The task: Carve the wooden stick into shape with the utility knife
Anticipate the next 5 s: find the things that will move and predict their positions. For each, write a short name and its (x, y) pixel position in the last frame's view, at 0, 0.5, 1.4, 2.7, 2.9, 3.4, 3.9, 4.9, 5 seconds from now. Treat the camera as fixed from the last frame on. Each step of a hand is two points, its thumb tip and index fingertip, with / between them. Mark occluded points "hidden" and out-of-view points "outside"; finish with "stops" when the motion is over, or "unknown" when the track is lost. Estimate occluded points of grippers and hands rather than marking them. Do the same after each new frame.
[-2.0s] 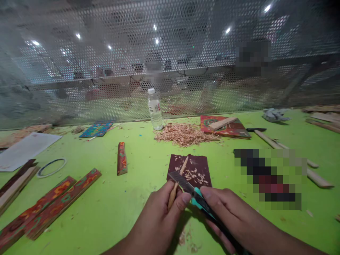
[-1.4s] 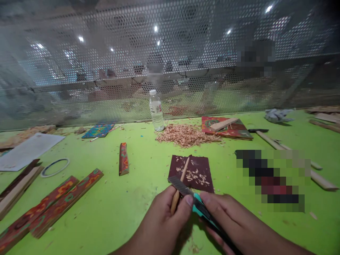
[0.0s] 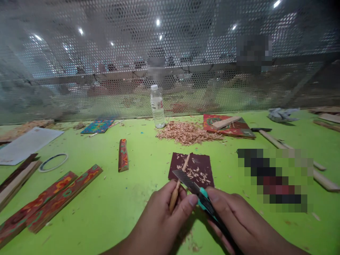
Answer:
carved wooden stick: (178, 184) (180, 184) (168, 177) (184, 183) stops
black and teal utility knife: (207, 205) (204, 212) (207, 207) (207, 203) (208, 202) (207, 203) (207, 205) (218, 199) (216, 198)
left hand: (198, 193)/(197, 198) (197, 195)/(193, 206) (189, 182)/(186, 184) (193, 197)/(189, 207) (196, 196)/(192, 203) (194, 197)/(191, 206) (195, 201)/(189, 211) (184, 192)/(187, 204) (185, 193)/(187, 207)
right hand: (204, 192)/(212, 229) (201, 195)/(208, 232) (201, 193)/(210, 233) (196, 208)/(203, 224) (199, 207)/(202, 221) (197, 207)/(199, 222) (195, 207)/(201, 229) (207, 198)/(210, 214) (203, 197)/(208, 216)

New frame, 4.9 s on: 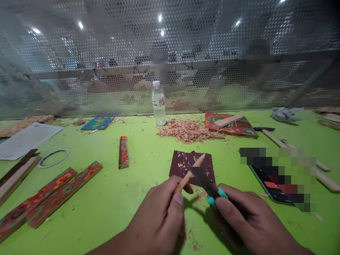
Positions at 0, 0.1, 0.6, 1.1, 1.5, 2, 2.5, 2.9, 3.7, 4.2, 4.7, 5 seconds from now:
black and teal utility knife: (220, 198) (219, 197) (211, 205) (211, 206) (212, 210) (225, 202) (223, 203) (222, 203) (220, 198) (209, 204) stops
left hand: (186, 190)/(189, 202) (187, 192)/(189, 205) (197, 199)/(191, 209) (196, 200)/(191, 214) (201, 205)/(191, 216) (200, 201)/(192, 210) (190, 196)/(187, 211) (187, 195)/(186, 212) (194, 195)/(190, 207) (204, 214)/(188, 210) (192, 199)/(188, 213) (192, 199)/(189, 213)
right hand: (209, 197)/(212, 213) (206, 196)/(210, 215) (198, 209)/(203, 226) (199, 209)/(203, 226) (199, 212)/(213, 239) (214, 203)/(217, 221) (212, 203)/(211, 217) (211, 204)/(205, 212) (208, 201)/(201, 200) (200, 216)/(192, 198) (197, 214)/(191, 200) (198, 214)/(194, 199)

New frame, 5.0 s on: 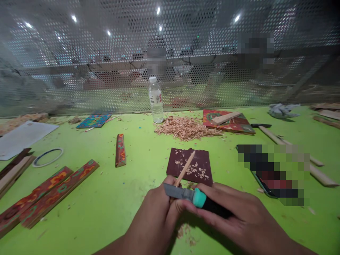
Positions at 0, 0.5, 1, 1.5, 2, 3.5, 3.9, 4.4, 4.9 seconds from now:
carved wooden stick: (177, 182) (176, 180) (175, 179) (178, 182) (176, 190) (182, 175) (194, 166) (189, 171) (188, 172)
black and teal utility knife: (204, 200) (207, 196) (205, 192) (206, 194) (216, 182) (212, 183) (222, 165) (209, 166) (210, 166)
left hand: (188, 196)/(185, 210) (188, 197)/(188, 202) (197, 196)/(192, 198) (200, 199)/(197, 203) (176, 172)/(177, 206) (175, 165)/(175, 165) (156, 146)/(154, 144) (145, 139)/(145, 129) (183, 163)/(182, 149)
right hand: (194, 210)/(191, 196) (201, 204)/(197, 187) (196, 199)/(193, 194) (199, 202)/(192, 184) (205, 185)/(200, 178) (198, 189)/(202, 189) (206, 164)/(205, 167) (194, 167)/(191, 157) (193, 170)/(188, 160)

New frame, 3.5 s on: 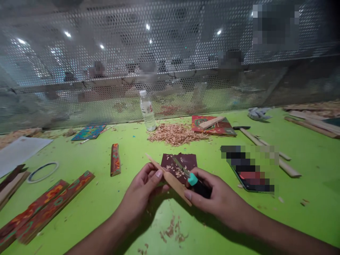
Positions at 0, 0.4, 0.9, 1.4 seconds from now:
carved wooden stick: (170, 178) (180, 169) (178, 174) (177, 176)
black and teal utility knife: (195, 183) (203, 167) (195, 168) (195, 168)
left hand: (164, 170)/(165, 170) (147, 153)/(146, 152) (139, 147)/(139, 138) (172, 167)/(172, 155)
right hand: (183, 189)/(188, 189) (190, 166)/(190, 170) (182, 170)/(179, 162) (180, 173)/(177, 164)

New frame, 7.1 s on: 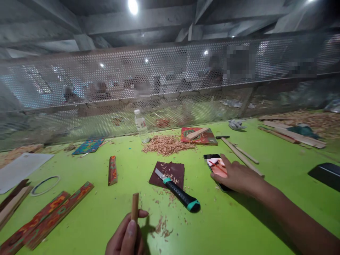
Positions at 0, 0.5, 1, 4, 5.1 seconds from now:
carved wooden stick: hidden hidden (148, 202) (188, 174) (191, 171)
black and teal utility knife: (177, 191) (177, 191) (175, 189) (206, 146) (203, 148)
black smartphone: (219, 171) (201, 170) stops
right hand: (216, 172)/(220, 167) (202, 171)/(203, 165) (179, 190)/(185, 184) (203, 146)/(199, 147) (200, 147)/(196, 150)

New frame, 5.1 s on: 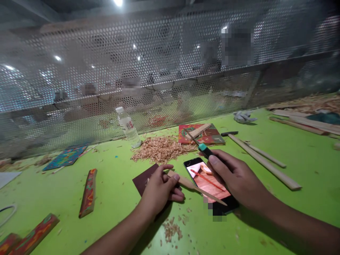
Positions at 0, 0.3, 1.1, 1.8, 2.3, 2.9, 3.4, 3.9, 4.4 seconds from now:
carved wooden stick: (194, 188) (196, 193) (199, 194) (191, 205) (165, 206) (165, 202) (165, 199) (165, 201) (170, 210)
black and teal utility knife: (208, 153) (207, 152) (202, 155) (201, 156) (202, 158) (201, 158) (204, 162) (199, 183) (200, 177)
left hand: (182, 172)/(173, 169) (184, 173)/(175, 171) (184, 177)/(177, 172) (185, 178)/(181, 171) (174, 175)/(181, 172) (181, 181)/(177, 197) (188, 193)/(176, 202) (191, 195)/(176, 204) (177, 181)/(187, 184)
right hand: (207, 155)/(200, 157) (206, 155)/(201, 159) (204, 158)/(197, 160) (203, 158)/(196, 161) (201, 159)/(194, 162) (201, 161)/(194, 164) (202, 164)/(197, 163) (196, 189)/(188, 177) (196, 181)/(191, 176)

